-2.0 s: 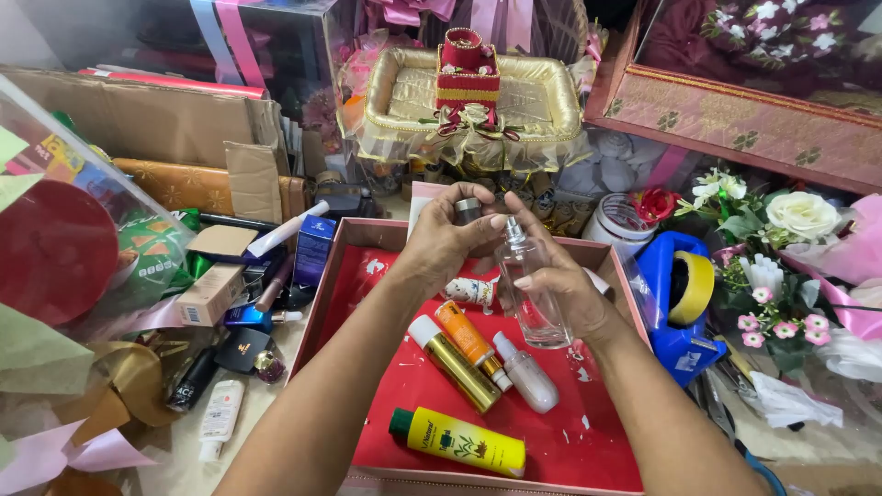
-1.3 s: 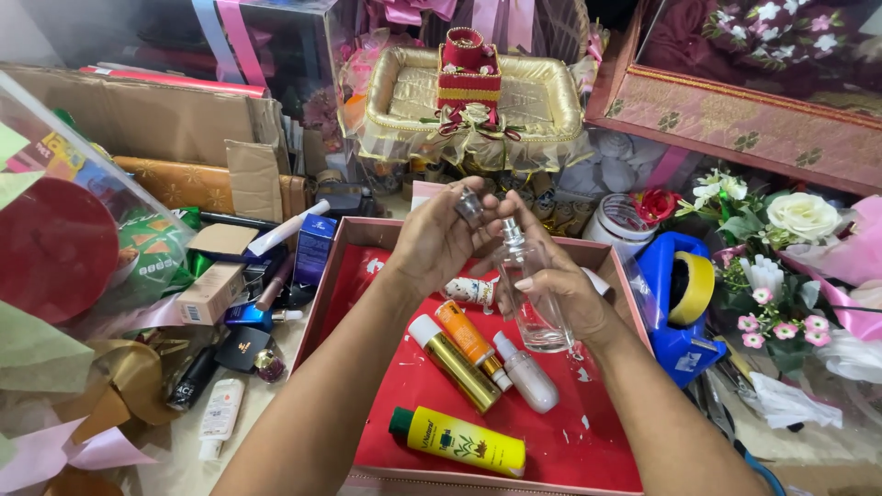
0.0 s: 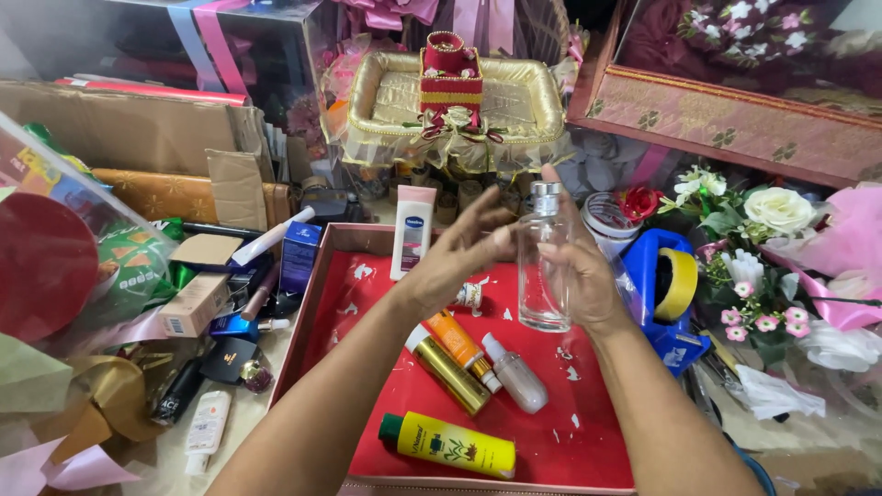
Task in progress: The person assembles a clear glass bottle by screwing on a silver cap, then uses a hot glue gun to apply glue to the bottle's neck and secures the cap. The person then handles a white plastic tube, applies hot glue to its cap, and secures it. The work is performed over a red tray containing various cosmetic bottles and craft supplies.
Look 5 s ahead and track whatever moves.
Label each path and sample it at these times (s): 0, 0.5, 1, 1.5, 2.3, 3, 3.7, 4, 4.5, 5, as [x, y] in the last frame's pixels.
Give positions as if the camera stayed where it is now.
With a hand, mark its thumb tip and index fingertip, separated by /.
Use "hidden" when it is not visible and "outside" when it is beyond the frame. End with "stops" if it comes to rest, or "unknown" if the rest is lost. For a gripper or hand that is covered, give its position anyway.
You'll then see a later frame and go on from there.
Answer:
clear glass bottle: [544, 269] [516, 276] [522, 287] stops
silver bottle cap: [546, 197] [526, 226] [534, 253] stops
clear tape strip: hidden hidden hidden hidden [683, 317] [687, 328] [689, 328] [692, 331] [689, 329] [688, 339]
left hand: [507, 235]/[496, 188] [519, 288]/[512, 270] [517, 300]/[503, 286] [518, 310]/[503, 285] [518, 309]/[505, 287] [518, 310]/[505, 286] [518, 310]/[506, 286] [518, 309]/[507, 286] [518, 309]/[507, 282] [515, 305]/[500, 289]
right hand: [540, 250]/[554, 171] [532, 262]/[522, 222] [711, 303]/[709, 312] [680, 322]/[684, 334] [695, 321]/[689, 334] [690, 354]/[681, 362] [690, 356]/[680, 362] [694, 356]/[686, 364] [685, 354]/[677, 369] [685, 354]/[691, 382]

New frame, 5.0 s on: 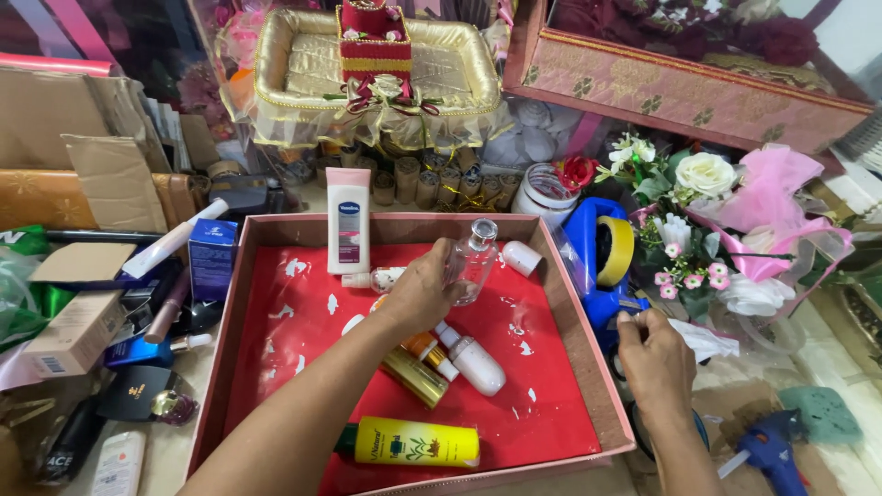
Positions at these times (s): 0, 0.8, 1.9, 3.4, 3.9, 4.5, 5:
clear glass bottle: [471, 267] [474, 264] [429, 264] [428, 246] [428, 249] [425, 256] [423, 267]
silver bottle cap: [482, 233] [485, 235] [437, 197] [434, 216] [429, 212] [433, 205] [436, 208]
clear tape strip: [627, 302] [595, 286] [461, 226] [435, 228] [429, 225] [432, 219] hidden
left hand: [463, 286]/[447, 271] [476, 277]/[464, 233] [438, 228]/[436, 209] [425, 224]/[424, 227] [416, 219]/[417, 220] [419, 216]/[421, 218] [423, 219]/[428, 222]
right hand: [625, 317]/[632, 341] [609, 301]/[618, 305] [481, 234]/[460, 232] [449, 247]/[450, 239] [449, 241]/[445, 233] stops

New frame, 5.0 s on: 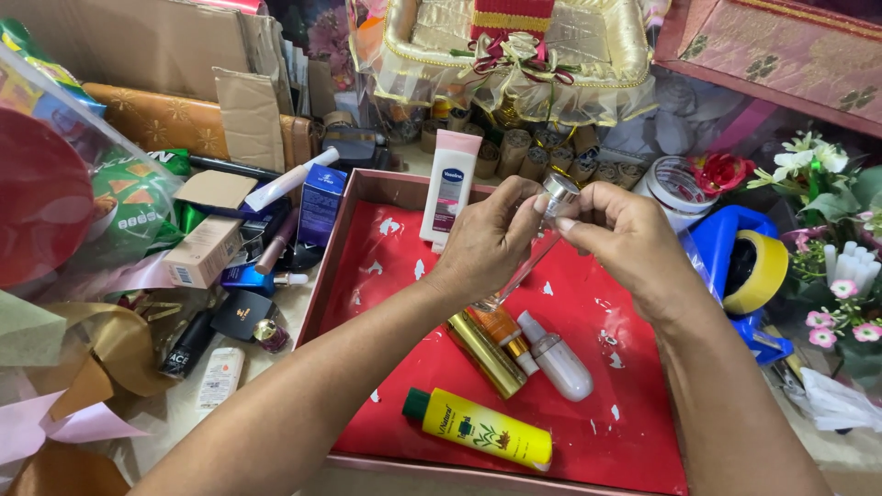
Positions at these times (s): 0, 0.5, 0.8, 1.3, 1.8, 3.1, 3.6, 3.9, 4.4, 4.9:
clear glass bottle: [529, 254] [533, 255] [531, 257] [533, 259] [530, 264] [528, 272] [519, 284] [505, 279] [502, 246] [505, 248]
silver bottle cap: [558, 192] [566, 198] [565, 195] [569, 203] [568, 202] [564, 199] [564, 199] [545, 199] [509, 161] [505, 179]
left hand: [542, 201]/[545, 205] [549, 203]/[551, 206] [549, 201]/[551, 210] [552, 207]/[554, 219] [552, 203]/[552, 225] [555, 207]/[562, 218] [552, 202]/[567, 218] [532, 201]/[551, 208] [480, 149]/[495, 161] [517, 190]/[509, 191]
right hand: [559, 225]/[557, 216] [561, 231]/[558, 212] [564, 229]/[559, 221] [574, 234]/[565, 223] [574, 226]/[583, 235] [567, 224]/[569, 222] [562, 221]/[547, 209] [547, 229]/[519, 218] [495, 249]/[485, 264] [496, 271]/[534, 249]

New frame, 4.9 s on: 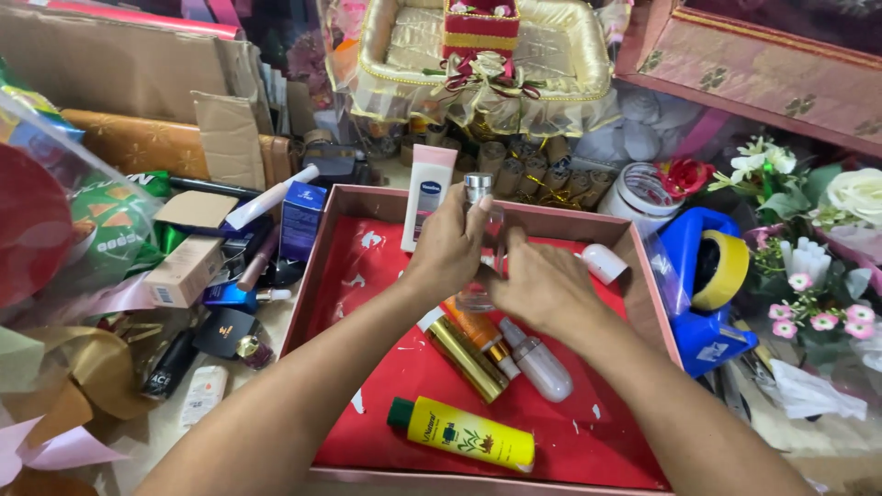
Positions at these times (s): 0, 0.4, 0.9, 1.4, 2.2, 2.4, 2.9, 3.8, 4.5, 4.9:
clear glass bottle: [481, 254] [476, 263] [480, 268] [480, 271] [481, 270] [482, 269] [496, 277] [485, 278] [488, 281] [489, 273]
silver bottle cap: [478, 187] [481, 185] [485, 189] [485, 191] [488, 193] [489, 193] [507, 203] [517, 213] stops
clear tape strip: hidden hidden hidden [735, 315] [728, 326] [728, 331] [677, 295] [533, 221] [527, 229] hidden
left hand: [490, 198]/[484, 199] [480, 192]/[475, 224] [488, 194]/[476, 229] [489, 197]/[478, 231] [492, 196]/[486, 233] [494, 196]/[486, 233] [514, 222]/[517, 218] [521, 242]/[520, 222] [533, 238]/[527, 227] [519, 218]/[526, 223]
right hand: [473, 276]/[509, 254] [741, 266]/[751, 318] [720, 303]/[725, 332] [742, 328]/[745, 351] [723, 345]/[724, 372] [724, 347]/[732, 378] [674, 325]/[691, 351] [546, 227]/[541, 230] [541, 235]/[515, 171] [542, 239]/[516, 169]

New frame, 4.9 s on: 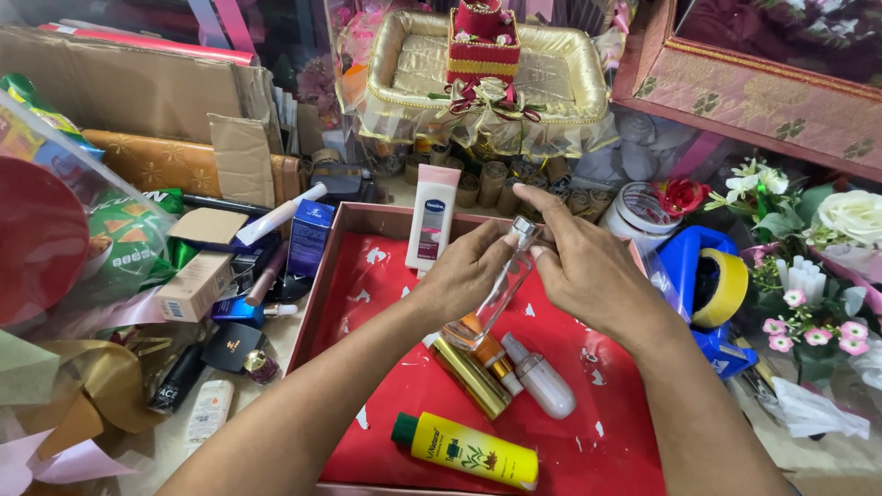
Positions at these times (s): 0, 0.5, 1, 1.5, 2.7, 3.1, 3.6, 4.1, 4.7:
clear glass bottle: [492, 292] [504, 298] [492, 291] [493, 262] [518, 262] [520, 263] [525, 267] [526, 264] [528, 260]
silver bottle cap: [522, 231] [538, 243] [525, 227] [484, 194] [528, 201] [536, 222] [541, 234] [544, 234] [546, 224]
left hand: [522, 238]/[528, 243] [527, 246]/[535, 241] [518, 232]/[532, 223] [477, 204]/[500, 210] [508, 217]/[520, 195] [483, 270]/[492, 255] [483, 301]/[484, 267] [482, 301]/[480, 277] [477, 300]/[480, 275]
right hand: [543, 259]/[518, 192] [551, 266]/[530, 177] [549, 231]/[555, 173] [496, 291]/[493, 265] [512, 268]/[530, 242] [519, 277]/[534, 251] [514, 272]/[525, 244] [515, 269]/[524, 253] [518, 265]/[533, 252]

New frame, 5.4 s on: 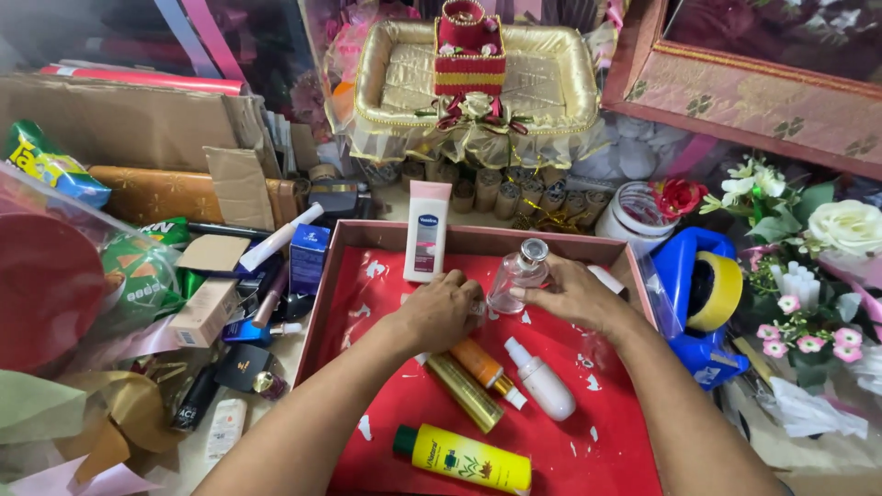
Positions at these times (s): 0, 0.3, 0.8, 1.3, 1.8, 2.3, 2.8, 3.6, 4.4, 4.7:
white patterned tube: [477, 310] [484, 322] [412, 300] stops
left hand: [475, 321]/[473, 297] [491, 324]/[481, 301] [506, 303]/[509, 262] [520, 307]/[506, 271] [514, 302]/[504, 263] stops
right hand: [511, 295]/[514, 271] [513, 300]/[512, 275] [542, 288]/[536, 244] [688, 321]/[666, 289] [718, 324]/[733, 378] [723, 325]/[715, 350] [735, 378]/[728, 395] [721, 382]/[717, 392] [714, 377]/[699, 403] [715, 377]/[701, 405]

